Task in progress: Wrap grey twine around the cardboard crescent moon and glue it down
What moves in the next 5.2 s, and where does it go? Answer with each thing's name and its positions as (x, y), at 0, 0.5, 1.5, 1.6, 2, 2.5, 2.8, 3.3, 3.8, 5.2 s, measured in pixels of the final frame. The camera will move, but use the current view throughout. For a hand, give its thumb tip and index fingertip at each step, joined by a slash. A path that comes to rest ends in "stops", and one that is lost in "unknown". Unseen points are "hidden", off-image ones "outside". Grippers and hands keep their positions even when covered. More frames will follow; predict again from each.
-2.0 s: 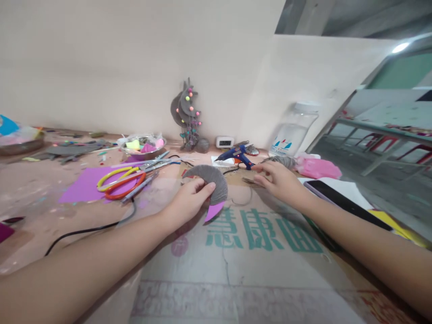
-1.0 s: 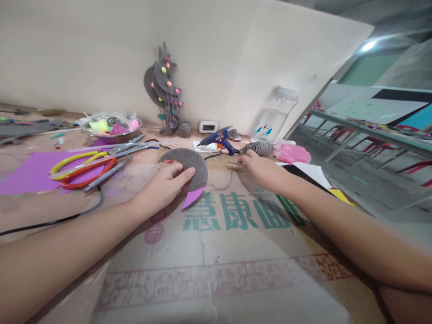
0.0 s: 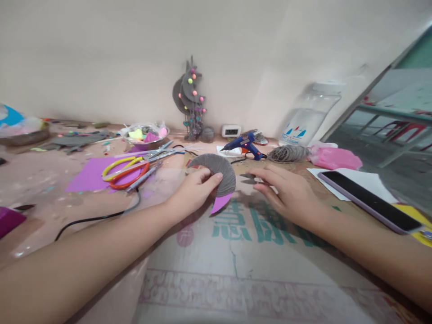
pink thread snips: (252, 179) (247, 187) (245, 187) (246, 188) (246, 188) (245, 189) (245, 190) (247, 188) (244, 195) (249, 203)
right hand: (255, 187)/(246, 175) (253, 192)/(245, 182) (252, 192)/(242, 183) (252, 192)/(242, 183) (254, 193)/(245, 182) (252, 193)/(244, 183) (252, 193)/(243, 184) (255, 193)/(246, 182) (249, 199)/(240, 189) (253, 212)/(242, 192)

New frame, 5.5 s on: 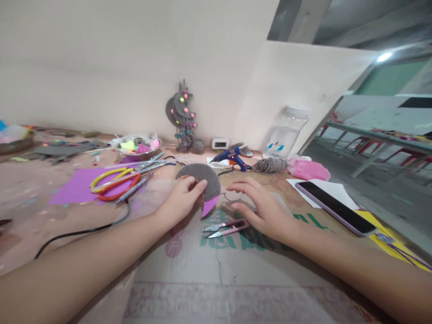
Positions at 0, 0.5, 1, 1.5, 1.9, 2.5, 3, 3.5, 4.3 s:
twine-wrapped crescent moon with purple tip: (207, 176) (205, 172) (204, 174) (201, 173) (198, 171) (199, 171) (202, 172) (206, 180) (197, 167)
strand of grey twine: (228, 198) (225, 195) (222, 192) (221, 189) (227, 174) (222, 187) (222, 190) (232, 189) (244, 188)
left hand: (208, 179)/(201, 195) (206, 177)/(203, 192) (213, 184)/(206, 199) (210, 183)/(203, 199) (207, 180)/(201, 194) (208, 179)/(201, 194) (211, 182)/(205, 194) (204, 178)/(209, 197) (206, 176)/(205, 184)
right hand: (234, 207)/(227, 192) (212, 201)/(211, 202) (217, 194)/(218, 203) (217, 193)/(223, 206) (238, 175)/(235, 171) (231, 194)/(223, 196) (217, 198)/(217, 205) (229, 195)/(230, 202) (250, 164)/(244, 160)

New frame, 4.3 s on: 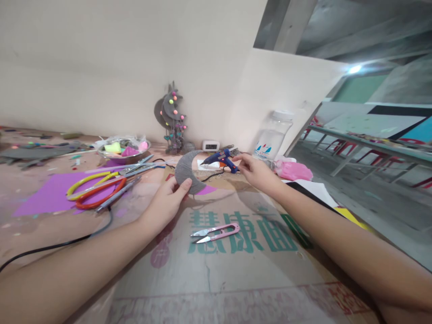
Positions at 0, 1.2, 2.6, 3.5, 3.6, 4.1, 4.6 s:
blue hot glue gun: (220, 157) (237, 153) (237, 204) stops
right hand: (238, 167)/(233, 163) (231, 160)/(229, 167) (228, 213)/(233, 207) stops

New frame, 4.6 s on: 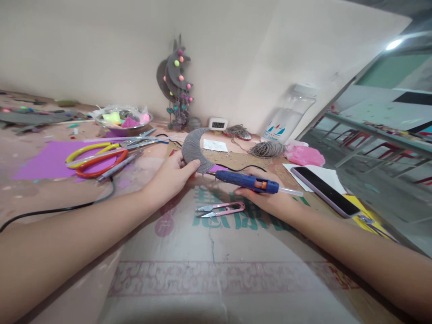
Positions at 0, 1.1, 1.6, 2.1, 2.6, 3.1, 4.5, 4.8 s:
blue hot glue gun: (247, 182) (250, 177) (261, 161) (274, 143) (262, 152) (254, 174) (253, 171) (264, 151)

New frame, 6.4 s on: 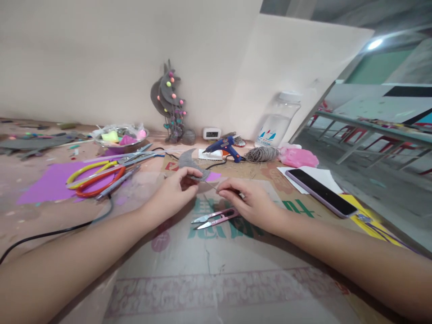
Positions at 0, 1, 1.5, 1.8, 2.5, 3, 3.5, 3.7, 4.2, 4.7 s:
twine-wrapped crescent moon with purple tip: (188, 163) (196, 166) (200, 168) (203, 172) (196, 170) (206, 175) (212, 181) (212, 181) (209, 179) (192, 176)
strand of grey twine: (213, 190) (225, 183) (225, 182) (224, 182) (223, 187) hidden hidden hidden hidden hidden
left hand: (200, 185)/(201, 176) (208, 190)/(200, 186) (209, 193)/(200, 186) (213, 198)/(202, 189) (190, 172)/(197, 186) (197, 171)/(203, 174) (198, 179)/(196, 174) (200, 181)/(202, 179) (204, 176)/(206, 167) (201, 176)/(201, 176)
right hand: (221, 190)/(218, 196) (229, 181)/(226, 185) (226, 182)/(226, 186) (228, 181)/(227, 185) (236, 174)/(231, 176) (223, 188)/(222, 194) (222, 188)/(222, 195) (222, 188)/(220, 194) (218, 203)/(220, 210) (223, 191)/(222, 188)

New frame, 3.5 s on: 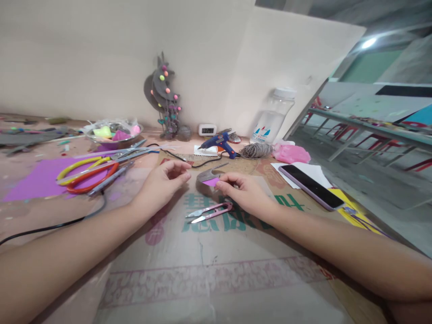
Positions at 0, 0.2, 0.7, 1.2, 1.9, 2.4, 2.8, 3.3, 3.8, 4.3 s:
twine-wrapped crescent moon with purple tip: (207, 176) (206, 176) (203, 174) (187, 171) (190, 169) (192, 168) (187, 163) (182, 159) (185, 157) (183, 167)
strand of grey twine: hidden hidden hidden hidden hidden hidden (223, 170) (223, 170) (220, 174) (219, 184)
left hand: (193, 174)/(191, 170) (194, 176)/(197, 174) (198, 171)/(201, 162) (195, 171)/(196, 171) (201, 178)/(199, 184) (202, 180)/(201, 184) (196, 170)/(193, 180) (194, 166)/(191, 178) (196, 167)/(194, 176) (191, 165)/(190, 180)
right hand: (216, 183)/(216, 190) (216, 183)/(215, 189) (212, 198)/(214, 204) (217, 185)/(216, 183) (212, 188)/(207, 186) (211, 189)/(206, 188) (232, 168)/(231, 168) (235, 166)/(233, 172) (218, 181)/(218, 183) (214, 205)/(212, 204)

